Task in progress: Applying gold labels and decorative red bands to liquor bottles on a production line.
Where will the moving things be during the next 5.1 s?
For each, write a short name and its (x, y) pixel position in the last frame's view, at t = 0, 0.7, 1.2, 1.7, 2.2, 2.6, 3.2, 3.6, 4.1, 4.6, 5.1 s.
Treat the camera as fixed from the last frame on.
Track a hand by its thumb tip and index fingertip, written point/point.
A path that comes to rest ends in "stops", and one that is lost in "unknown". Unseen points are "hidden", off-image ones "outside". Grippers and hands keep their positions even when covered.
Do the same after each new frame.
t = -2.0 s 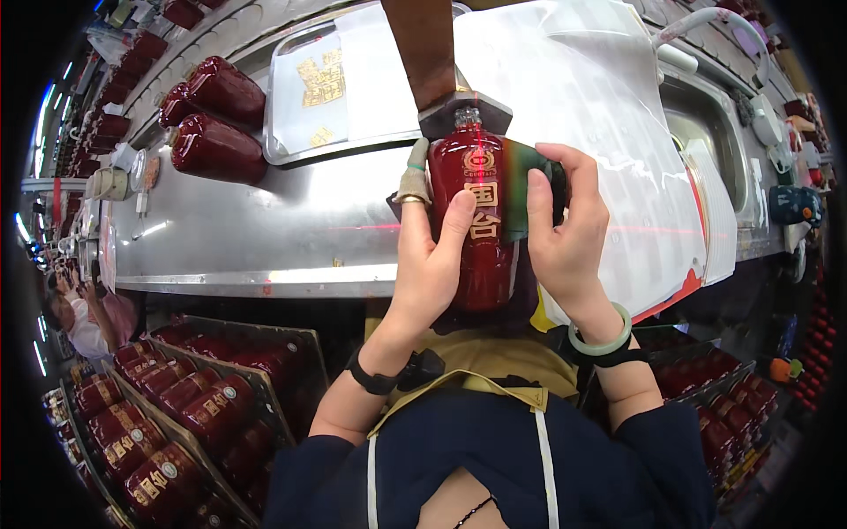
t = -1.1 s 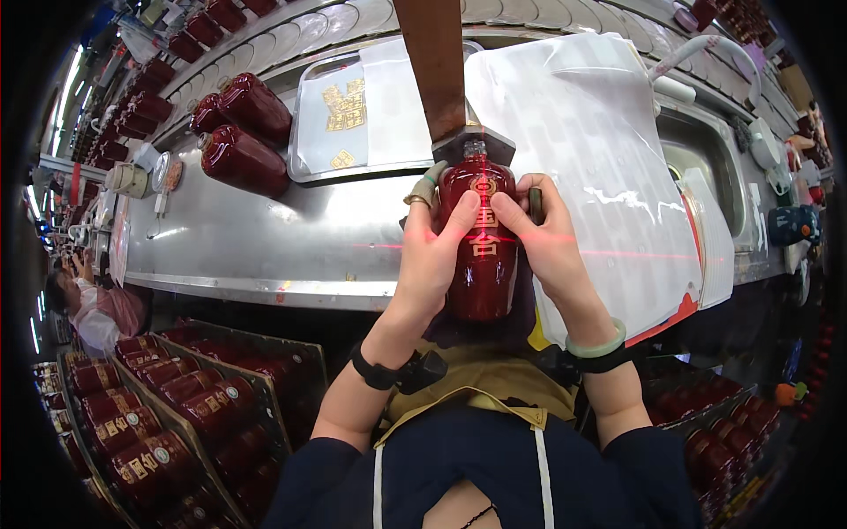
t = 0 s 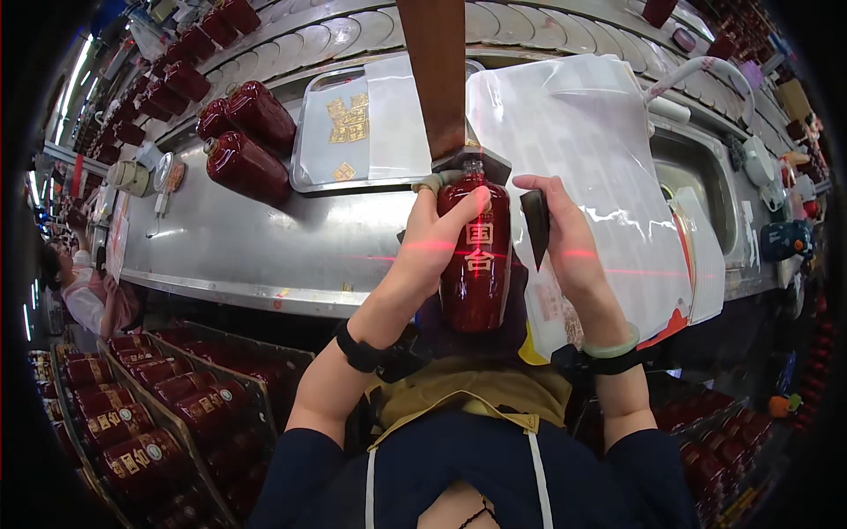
green rubber squeegee: (535, 224) (466, 163) (481, 283) (535, 232) (542, 220) (454, 166) (497, 283) (635, 296) (649, 239) (656, 199) (659, 171)
gold decal band with round emblem: (562, 317) (562, 317) (562, 317) (562, 317) (562, 317) (562, 317) (562, 317) (562, 317) (565, 295) (582, 271) (582, 271)
left hand: (482, 189)/(472, 178) (367, 191)/(414, 183) (370, 219)/(418, 201) (468, 296)/(438, 233) (498, 261)/(474, 197) (378, 212)/(415, 178) (364, 246)/(403, 206) (358, 257)/(398, 211) (354, 272)/(392, 220) (347, 271)/(384, 221) (340, 272)/(371, 223)
right hand: (540, 187)/(515, 182) (486, 207)/(475, 188) (500, 308)/(485, 310) (536, 215)/(539, 194) (549, 212)/(545, 188) (485, 206)/(468, 191) (532, 287)/(519, 279) (603, 301)/(624, 300) (567, 351)/(576, 324) (637, 264)/(630, 252) (666, 153)/(658, 157)

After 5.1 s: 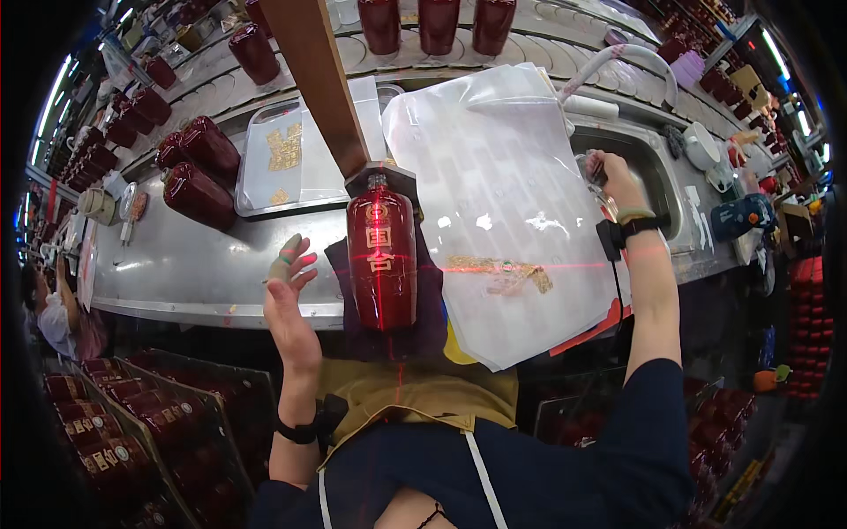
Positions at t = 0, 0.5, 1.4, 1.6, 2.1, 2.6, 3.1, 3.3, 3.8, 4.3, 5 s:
green rubber squeegee: (592, 169) (545, 261) hidden hidden (578, 197) (504, 264) (467, 288) (464, 278) stops
gold decal band with round emblem: (503, 270) (501, 267) (573, 208) (574, 198) (521, 215) (394, 295) (385, 298) (387, 285) stops
left hand: (264, 278)/(296, 238) (271, 274)/(306, 235) (271, 283)/(306, 245) (269, 285)/(306, 246) (352, 264)/(363, 221) (376, 302)/(389, 262) (356, 300)/(353, 267) (357, 285)/(354, 254) (350, 276)/(352, 255) (358, 281)/(354, 259) (358, 280)/(354, 258)
right hand: (597, 152)/(590, 156) (528, 278)/(540, 265) (576, 198)/(584, 163) (589, 190)/(593, 177) (537, 202)/(552, 203) (449, 284)/(464, 282) (426, 295)/(442, 296) (421, 281)/(435, 282) (425, 279)/(431, 283) stops

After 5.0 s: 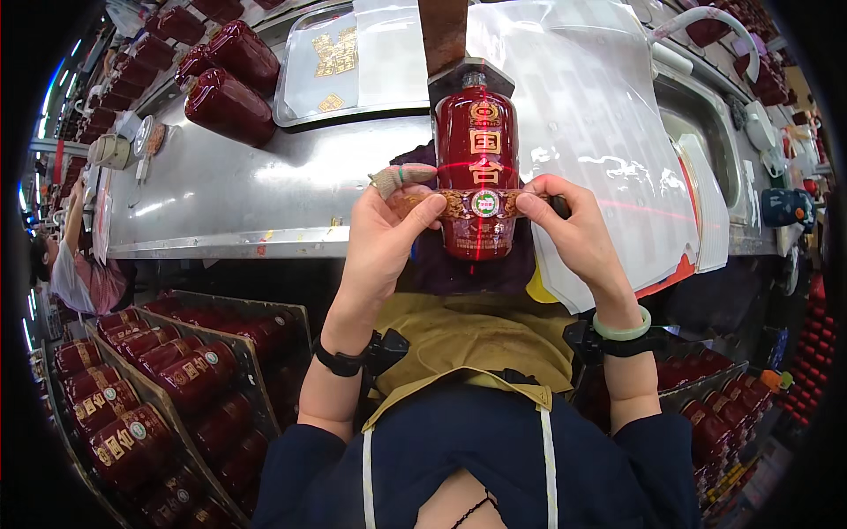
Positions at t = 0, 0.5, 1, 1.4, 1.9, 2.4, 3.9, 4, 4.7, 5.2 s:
green rubber squeegee: (560, 205) (559, 206) (559, 207) (555, 203) (577, 213) (559, 209) (553, 204) (554, 204) (534, 210) (537, 211)
gold decal band with round emblem: (484, 204) (483, 203) (485, 205) (484, 204) (486, 205) (488, 204) (470, 200) (465, 199) (472, 206) (471, 209)
left hand: (439, 197)/(432, 172) (440, 197)/(432, 172) (443, 200)/(431, 173) (442, 200)/(430, 173) (443, 201)/(430, 173) (437, 197)/(431, 171) (482, 249)/(451, 179) (478, 247)/(447, 179) (463, 244)/(440, 191) unknown
right hand: (519, 197)/(517, 204) (517, 197)/(516, 205) (518, 197)/(518, 206) (515, 198)/(520, 204) (563, 170)/(570, 155) (570, 194)/(563, 180) (506, 207)/(516, 168) (509, 206)/(521, 167) (488, 200)/(503, 166) (494, 203)/(504, 168)

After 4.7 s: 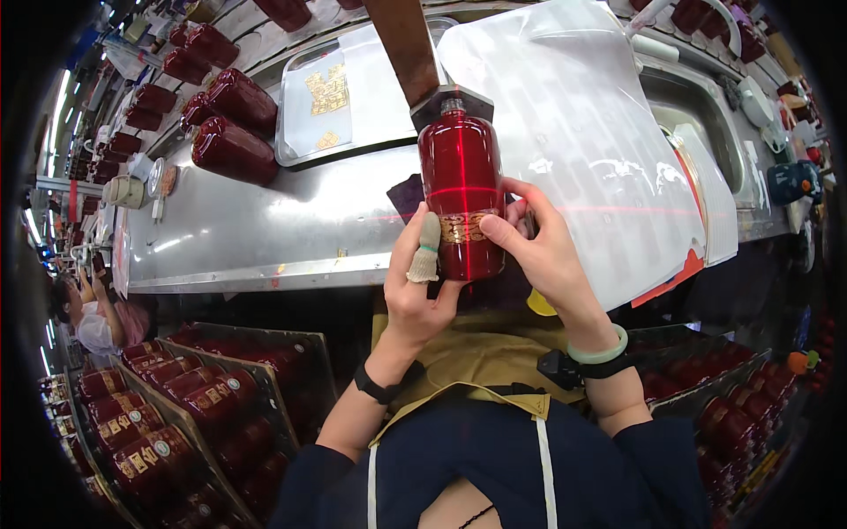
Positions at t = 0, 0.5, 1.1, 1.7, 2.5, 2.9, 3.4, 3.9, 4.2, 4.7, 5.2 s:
green rubber squeegee: (527, 225) (530, 226) (530, 225) (546, 204) (544, 216) (463, 304) (506, 251) (506, 245) (547, 231) (525, 242) (512, 245)
gold decal band with round emblem: (466, 227) (465, 230) (468, 232) (462, 230) (476, 222) (473, 221) (470, 223) (482, 220) (471, 225) stops
right hand: (478, 221)/(495, 185) (485, 223)/(496, 187) (488, 223)/(495, 188) (552, 195)/(548, 166) (548, 201)/(543, 184) (500, 295)/(473, 289) (525, 275)/(507, 270) (527, 258)/(526, 246) (550, 222)/(562, 192) (527, 229)/(530, 209) (511, 232)/(518, 211)

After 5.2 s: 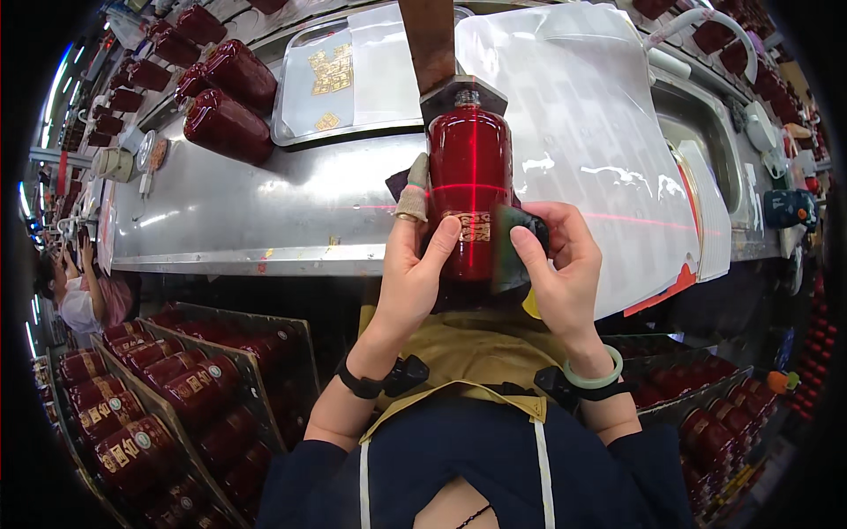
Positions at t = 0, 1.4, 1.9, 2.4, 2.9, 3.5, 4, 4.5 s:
green rubber squeegee: (515, 246) (492, 181) (474, 199) (473, 232) (502, 227) (511, 218) (496, 210) (463, 303)
gold decal band with round emblem: (470, 227) (489, 224) (470, 224) (458, 223) (478, 221) (475, 220) (474, 219) (468, 218)
left hand: (452, 217)/(428, 166) (477, 268)/(429, 196) (462, 264)/(415, 188) (464, 264)/(432, 191) (463, 271)/(445, 206) (456, 263)/(440, 219) (472, 261)/(423, 191) (464, 262)/(427, 194)
right hand: (515, 233)/(523, 212) (504, 211)/(490, 205) (498, 207)/(489, 193) (501, 255)/(487, 252) (512, 242)/(511, 226) (516, 269)/(496, 259) (508, 241)/(501, 224) (505, 283)/(487, 274)

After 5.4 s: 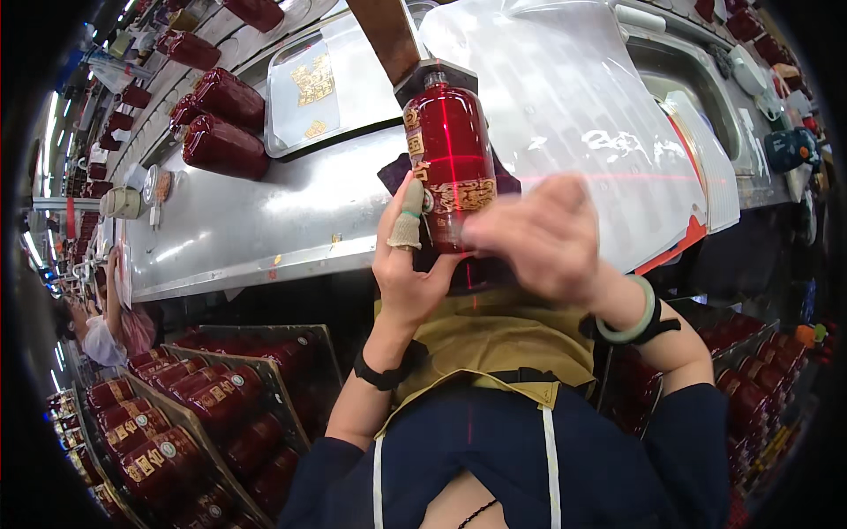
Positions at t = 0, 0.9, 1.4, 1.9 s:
green rubber squeegee: (459, 230) (562, 157) (490, 183) (459, 268)
gold decal band with round emblem: (449, 197) (466, 196) (464, 198) (454, 201)
left hand: (457, 240)/(421, 178) (459, 238)/(443, 180) (467, 240)/(446, 184) (442, 235)/(418, 184)
right hand: (496, 232)/(478, 220) (569, 138)/(576, 113) (519, 196)/(513, 185) (496, 256)/(480, 246)

